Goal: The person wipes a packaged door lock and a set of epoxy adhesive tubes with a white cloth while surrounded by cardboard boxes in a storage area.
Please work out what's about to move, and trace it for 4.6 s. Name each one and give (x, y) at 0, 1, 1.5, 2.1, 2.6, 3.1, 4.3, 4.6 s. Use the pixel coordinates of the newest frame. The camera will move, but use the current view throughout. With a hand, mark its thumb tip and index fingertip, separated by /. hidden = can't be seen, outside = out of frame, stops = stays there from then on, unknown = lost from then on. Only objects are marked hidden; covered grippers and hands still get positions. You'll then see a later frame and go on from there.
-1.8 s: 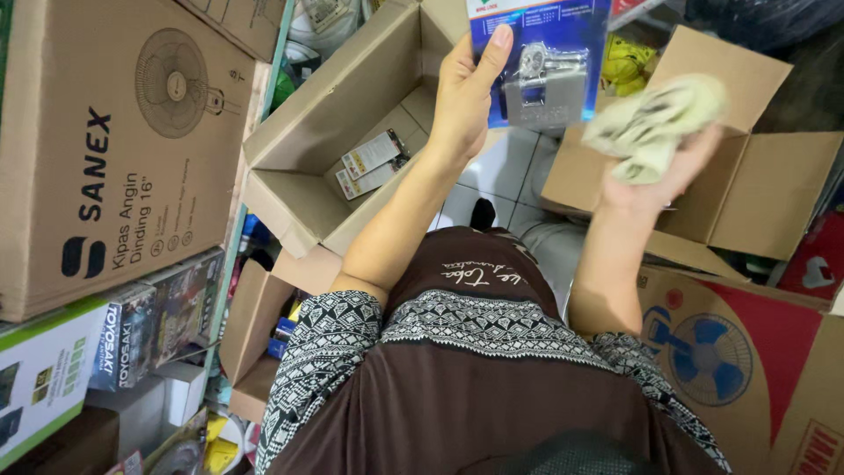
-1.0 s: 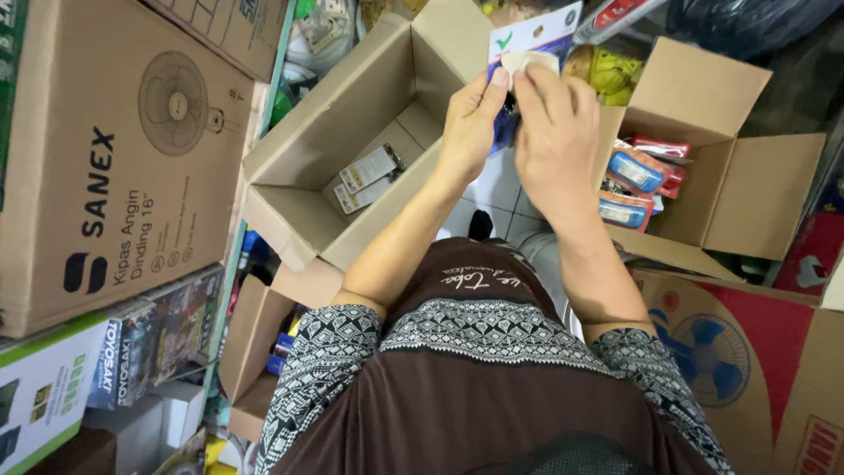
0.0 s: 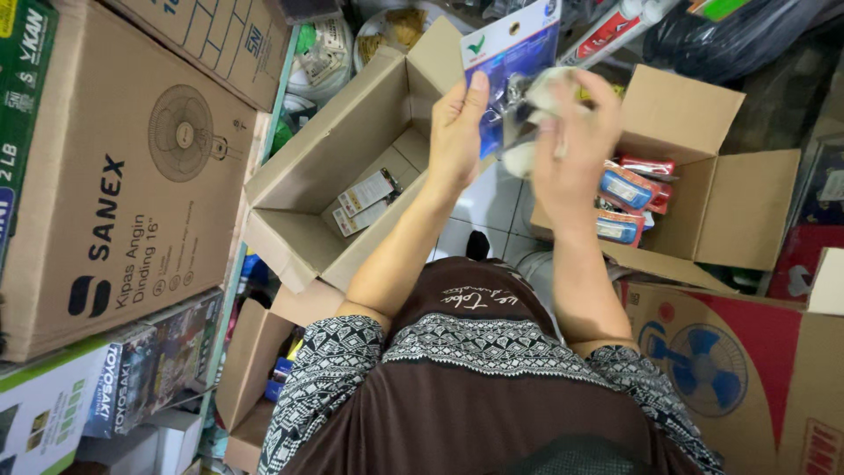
padlock in blue blister pack: (509, 79) (474, 53) (491, 59) (541, 83) (581, 88) outside hidden hidden
white wiping cloth: (543, 112) (538, 142) (538, 116) (586, 111) (585, 188) (625, 55) hidden hidden
left hand: (476, 77)/(502, 69) (428, 48)/(451, 25) (439, 66)/(459, 40) (500, 92)/(521, 69) (528, 59)/(561, 50) outside unknown
right hand: (550, 125)/(560, 83) (552, 149)/(559, 116) (519, 140)/(577, 89) (606, 132)/(606, 112) (572, 161)/(571, 122) outside unknown

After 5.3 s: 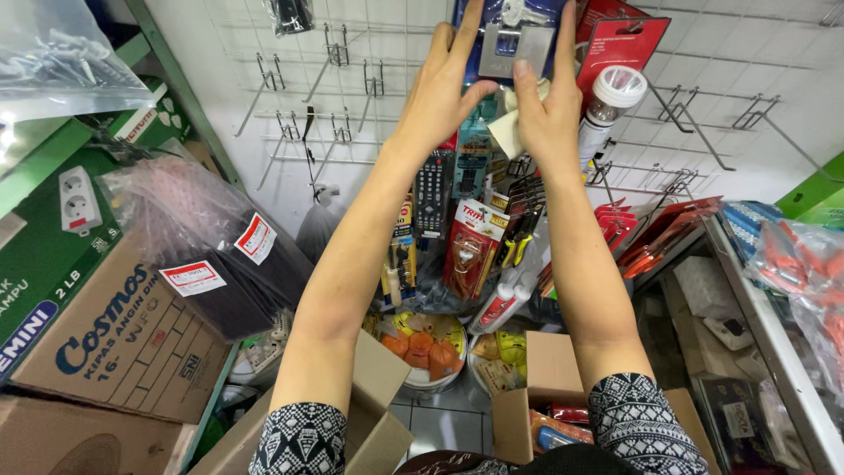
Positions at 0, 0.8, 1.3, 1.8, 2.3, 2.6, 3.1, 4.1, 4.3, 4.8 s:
padlock in blue blister pack: (514, 29) (508, 41) (500, 39) (487, 37) (476, 26) (475, 30) (462, 34) hidden hidden hidden
white wiping cloth: (509, 127) (497, 132) (490, 142) (477, 130) (472, 120) (472, 124) (467, 154) (385, 474) outside outside
left hand: (492, 90)/outside (474, 97)/(468, 19) (469, 103)/(458, 30) (464, 91)/(454, 21) (462, 85)/(446, 16) (459, 87)/(439, 18) (434, 124)/(409, 78) outside outside outside
right hand: (520, 63)/(571, 12) (508, 88)/(565, 31) (503, 107)/(561, 41) (493, 81)/(539, 26) (479, 71)/(526, 12) (480, 77)/(528, 17) (493, 149)/(506, 124) (395, 450)/(380, 430) outside outside

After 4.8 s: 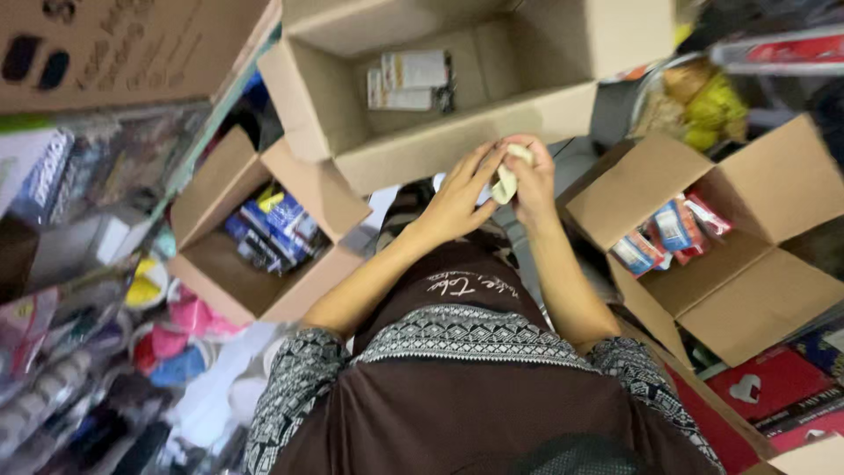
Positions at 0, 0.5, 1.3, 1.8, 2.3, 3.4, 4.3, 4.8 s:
white wiping cloth: (509, 174) (490, 139) (506, 68) (491, 76) (525, 82) (533, 53) outside (558, 41)
epoxy adhesive blister pack: (415, 69) (415, 69) (415, 69) (443, 70) (483, 22) (543, 40) (519, 70) (535, 32)
left hand: (494, 203)/(502, 147) (449, 132)/(459, 97) (422, 70)/(439, 40) (433, 57)/(440, 44) (464, 25)/(468, 26) (501, 65)/(556, 25) (490, 26)/(564, 59) (513, 26)/(566, 27)
right hand: (506, 157)/(508, 141) (496, 122)/(504, 110) (514, 63)/(531, 55) (494, 72)/(509, 63) (529, 76)/(565, 62) (532, 55)/(535, 26) (633, 1)/outside (551, 43)/(566, 5)

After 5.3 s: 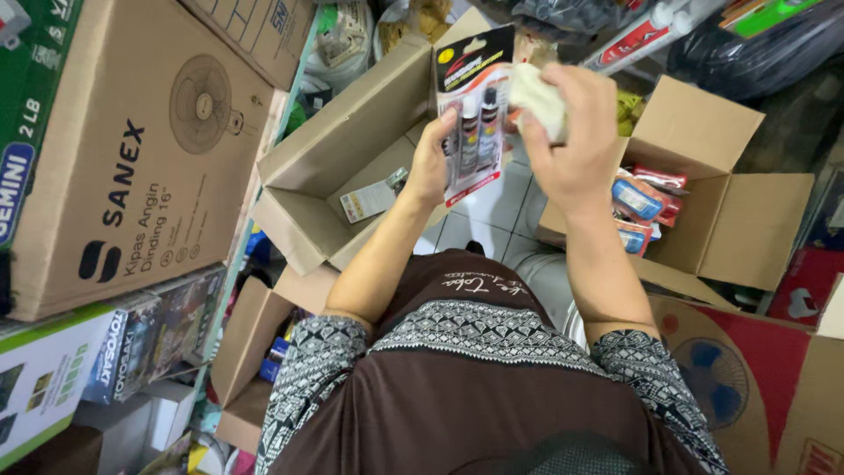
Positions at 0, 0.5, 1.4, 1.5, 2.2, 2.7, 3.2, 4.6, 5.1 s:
white wiping cloth: (537, 100) (501, 120) (519, 128) (521, 131) (473, 202) (497, 182) (614, 219) (564, 176) (583, 143)
epoxy adhesive blister pack: (475, 116) (477, 107) (476, 128) (477, 127) (464, 110) (482, 96) (539, 120) (606, 80) (614, 54)
left hand: (451, 116)/(491, 106) (455, 100)/(496, 100) (441, 102)/(477, 93) (445, 98)/(484, 95) (427, 94)/(474, 77) (456, 104)/(501, 88) (471, 66)/(583, 79) (563, 113)/(569, 52) (583, 98)/(575, 26)
right hand: (528, 111)/(543, 75) (497, 155)/(486, 123) (517, 155)/(509, 131) (514, 158)/(508, 134) (469, 210)/(467, 190) (491, 202)/(484, 181) (615, 195)/(625, 186) (569, 148)/(566, 133) (588, 120)/(586, 107)

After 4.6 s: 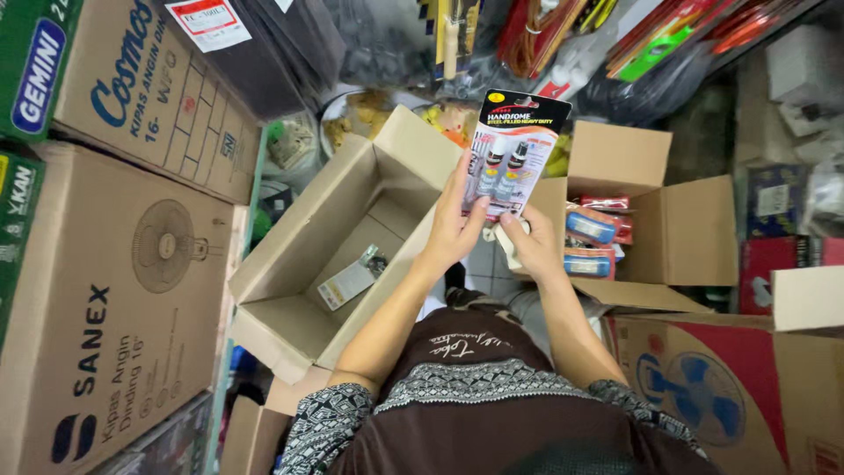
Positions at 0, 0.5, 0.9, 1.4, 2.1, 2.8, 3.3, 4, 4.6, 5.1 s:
white wiping cloth: (509, 241) (513, 210) (484, 171) (428, 117) (416, 22) outside outside (473, 89) (468, 122) (424, 199)
epoxy adhesive blister pack: (509, 156) (506, 134) (461, 94) (394, 20) outside outside outside outside outside hidden
left hand: (483, 198)/(467, 151) (496, 178)/(463, 127) (455, 146)/(418, 98) (392, 84)/(347, 39) outside outside outside outside outside (396, 195)/(387, 175)
right hand: (503, 216)/(496, 202) (509, 190)/(503, 178) (474, 158)/(497, 113) (415, 104)/(437, 42) (402, 1)/outside outside outside (464, 76)/(476, 36) (460, 114)/(468, 78) (416, 189)/(413, 161)

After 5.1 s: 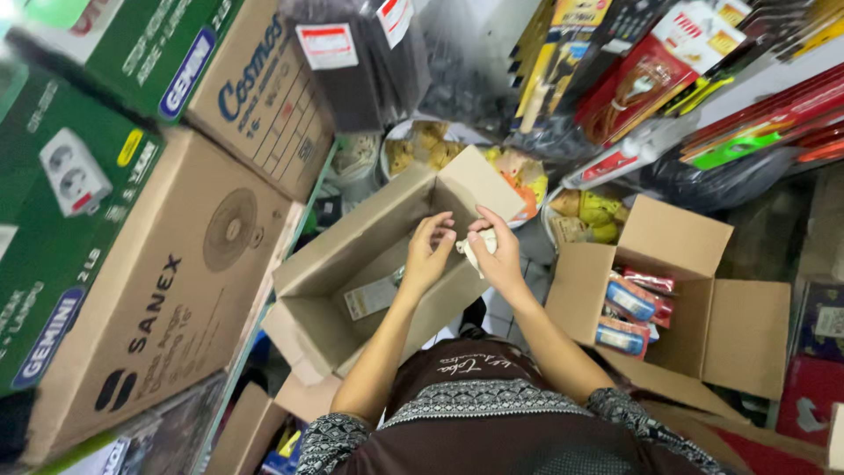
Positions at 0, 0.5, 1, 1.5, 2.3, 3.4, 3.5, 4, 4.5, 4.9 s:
white wiping cloth: (477, 247) (472, 315) (459, 343) (433, 308) (440, 278) (446, 281) (419, 280) (449, 272) (431, 319) (432, 279)
epoxy adhesive blister pack: (371, 298) (371, 298) (371, 298) (371, 298) (359, 279) (377, 322) (382, 333) (397, 343) (383, 321) (387, 347)
left hand: (452, 235)/(450, 214) (460, 302)/(459, 281) (442, 352)/(444, 329) (393, 314)/(387, 295) (368, 307)/(371, 285) (382, 279)/(414, 263) (397, 281)/(418, 257) (415, 274)/(443, 250) (403, 252)/(438, 236) (422, 273)/(447, 240)
right hand: (473, 236)/(478, 209) (469, 296)/(469, 274) (445, 338)/(443, 317) (432, 302)/(431, 285) (437, 270)/(440, 268) (444, 283)/(451, 265) (429, 293)/(425, 277) (455, 283)/(453, 261) (440, 333)/(426, 314) (431, 298)/(419, 279)

